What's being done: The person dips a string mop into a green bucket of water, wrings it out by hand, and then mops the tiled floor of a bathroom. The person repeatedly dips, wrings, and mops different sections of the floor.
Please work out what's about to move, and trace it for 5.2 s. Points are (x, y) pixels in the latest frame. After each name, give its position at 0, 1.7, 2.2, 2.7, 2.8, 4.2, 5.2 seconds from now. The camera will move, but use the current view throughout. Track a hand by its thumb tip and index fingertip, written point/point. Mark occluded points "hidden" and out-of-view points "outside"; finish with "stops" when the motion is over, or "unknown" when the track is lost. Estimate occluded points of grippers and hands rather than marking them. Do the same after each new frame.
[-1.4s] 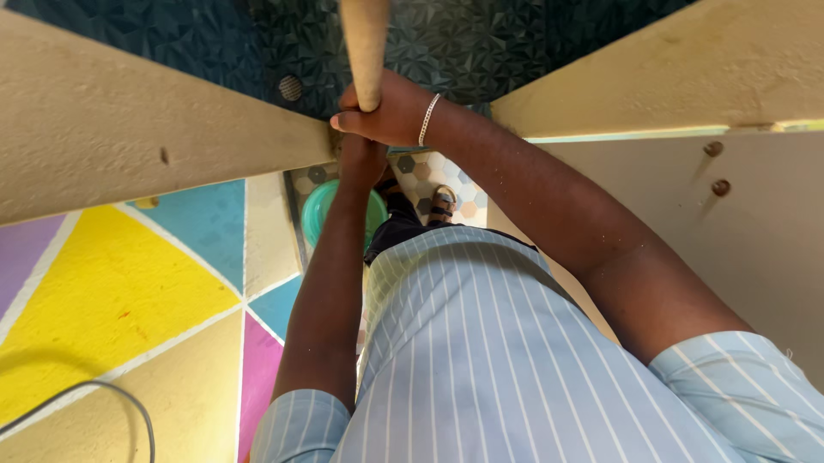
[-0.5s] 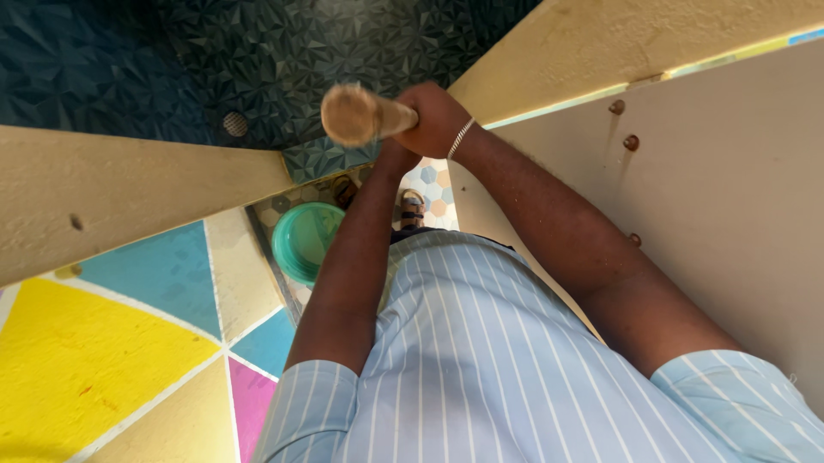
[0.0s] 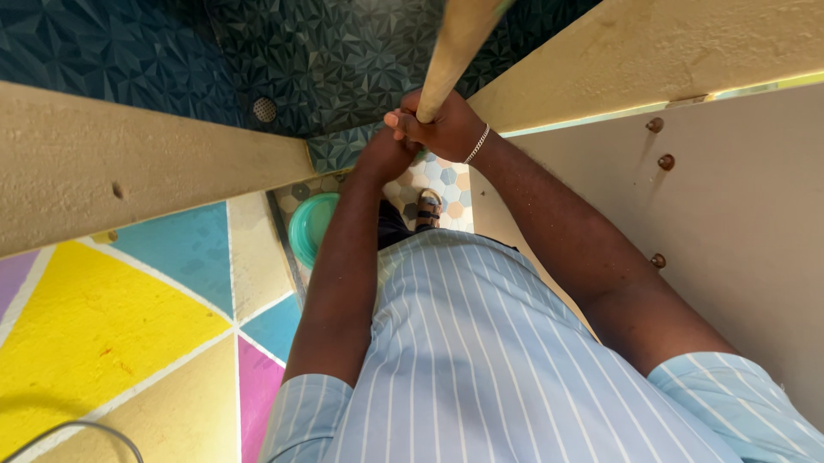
string mop with wooden handle: (438, 87) (296, 223) (251, 342) (240, 363) (249, 349) (253, 372) (282, 328)
left hand: (421, 136)/(421, 132) (319, 230)/(296, 206) (268, 355)/(248, 334) (265, 346)/(254, 330) (271, 335)/(264, 321) (278, 358)/(264, 340) (315, 320)/(293, 297)

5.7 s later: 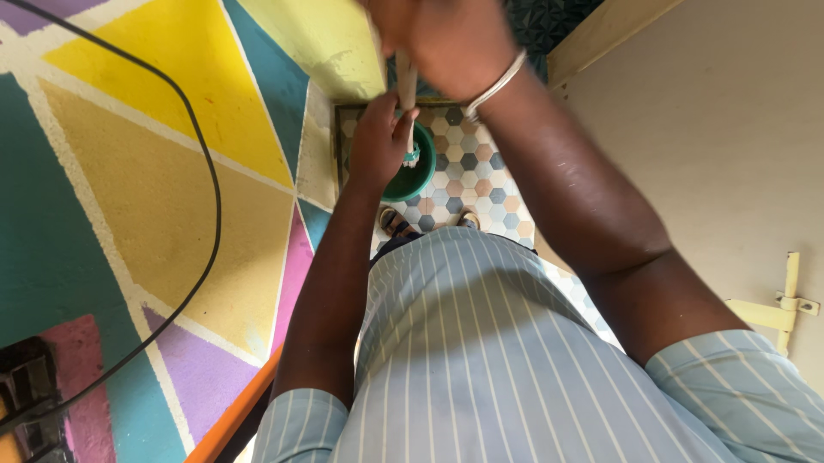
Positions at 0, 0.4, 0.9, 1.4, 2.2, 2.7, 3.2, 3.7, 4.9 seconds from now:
string mop with wooden handle: (407, 84) (404, 102) (386, 55) (392, 54) (446, 97) (491, 121) (460, 131) (434, 149) (447, 201)
left hand: (415, 113)/(405, 96) (399, 159)/(384, 135) (408, 142)/(386, 116) (411, 134)/(386, 103) (415, 168)/(391, 144) (391, 191)/(378, 171) (405, 158)/(407, 153) (402, 158)/(420, 166) (392, 172)/(406, 180)
right hand: (374, 10)/(380, 21) (371, 115)/(388, 130) (340, 43)/(377, 72) (348, 48)/(381, 76) (412, 125)/(429, 128) (435, 141)/(441, 143) (429, 140)/(433, 140) (453, 134)/(452, 148) (410, 152)/(405, 156)

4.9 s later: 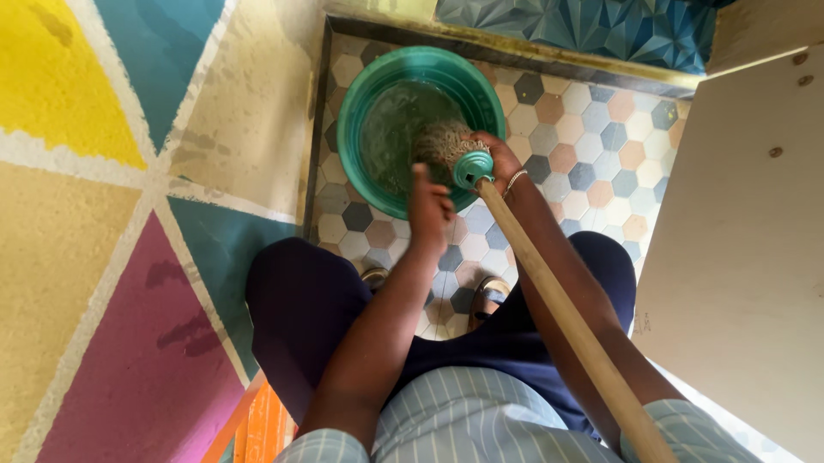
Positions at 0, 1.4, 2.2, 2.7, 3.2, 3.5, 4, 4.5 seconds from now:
string mop with wooden handle: (521, 244) (466, 274) (493, 250) (472, 263) (465, 256) (449, 221) (440, 161) (451, 188)
left hand: (424, 169)/(446, 189) (449, 136)/(417, 109) (423, 111)/(463, 94) (448, 131)/(447, 133) (451, 133)/(439, 134) (464, 100)/(445, 113) (411, 117)/(428, 122) (418, 83)/(427, 63)
right hand: (467, 135)/(453, 142) (427, 175)/(430, 167) (477, 142)/(442, 142) (426, 172)/(420, 170) (428, 168)/(436, 156) (446, 146)/(435, 144) (456, 114)/(430, 129) (452, 139)/(431, 155)

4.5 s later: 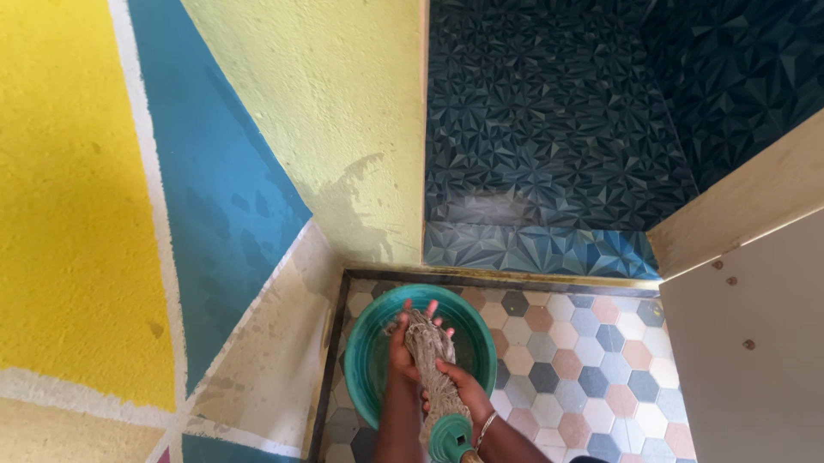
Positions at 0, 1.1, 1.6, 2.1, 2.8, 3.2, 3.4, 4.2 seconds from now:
string mop with wooden handle: (444, 409) (463, 459) (460, 454) (440, 410) (484, 448) (499, 462) outside outside
left hand: (405, 318)/(414, 301) (442, 318)/(437, 301) (442, 300)/(425, 311) (383, 310)/(390, 295) (384, 305)/(428, 283) (431, 302)/(435, 299) (450, 308)/(449, 306) (455, 331)/(435, 307)
right hand: (438, 361)/(423, 377) (421, 381)/(449, 360) (420, 379)/(450, 352) (425, 356)/(425, 357) (438, 349)/(429, 360) (424, 361)/(421, 354) (418, 378)/(424, 342) (427, 378)/(431, 362)

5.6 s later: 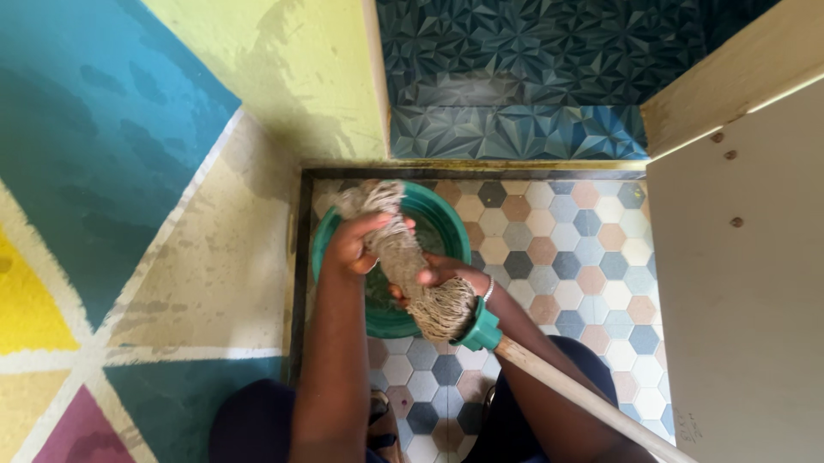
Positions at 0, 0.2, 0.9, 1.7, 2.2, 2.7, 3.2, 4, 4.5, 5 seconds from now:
string mop with wooden handle: (505, 349) (489, 355) (463, 367) (454, 363) (458, 374) (467, 363) (504, 364) (492, 362) (473, 360) (479, 347)
left hand: (386, 228)/(393, 210) (409, 217)/(412, 212) (413, 223)/(408, 206) (408, 226)/(406, 215) (406, 209)/(406, 231) (332, 179)/(373, 189) (357, 259)/(425, 193) (370, 197)/(377, 198) (415, 209)/(410, 192) (421, 191)/(413, 178)
right hand: (419, 273)/(390, 272) (395, 289)/(386, 264) (393, 277)/(393, 269) (384, 285)/(419, 265) (390, 292)/(422, 271) (388, 288)/(412, 247) (402, 281)/(391, 259) (420, 316)/(382, 290) (379, 287)/(390, 253) (388, 272)/(389, 254)

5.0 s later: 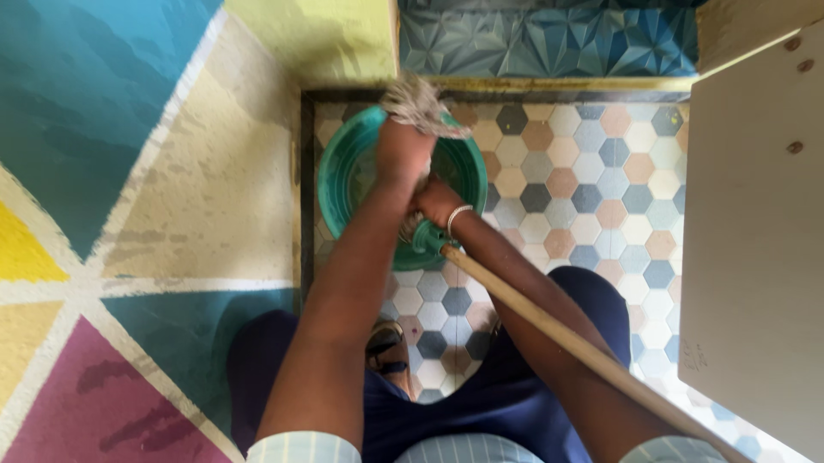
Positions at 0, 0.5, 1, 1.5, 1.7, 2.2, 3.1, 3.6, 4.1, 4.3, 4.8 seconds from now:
string mop with wooden handle: (496, 286) (507, 280) (510, 276) (507, 275) (508, 275) (525, 274) (525, 308) (507, 311) (506, 306) (504, 303) (527, 307)
left hand: (436, 118)/(427, 103) (394, 172)/(394, 168) (444, 180)/(407, 162) (433, 173)/(417, 180) (438, 174)/(421, 175) (397, 164)/(402, 161) (421, 200)/(451, 190) (401, 210)/(409, 204) (392, 206)/(399, 197) (389, 207)/(398, 196) (412, 213)/(423, 189)
right hand: (400, 209)/(401, 190) (406, 189)/(417, 154) (418, 165)/(407, 168) (423, 156)/(415, 170) (427, 155)/(414, 164) (443, 154)/(418, 162) (424, 232)/(401, 232) (397, 224)/(393, 216) (398, 215)/(401, 211) (397, 214)/(399, 208) (407, 204)/(413, 188)

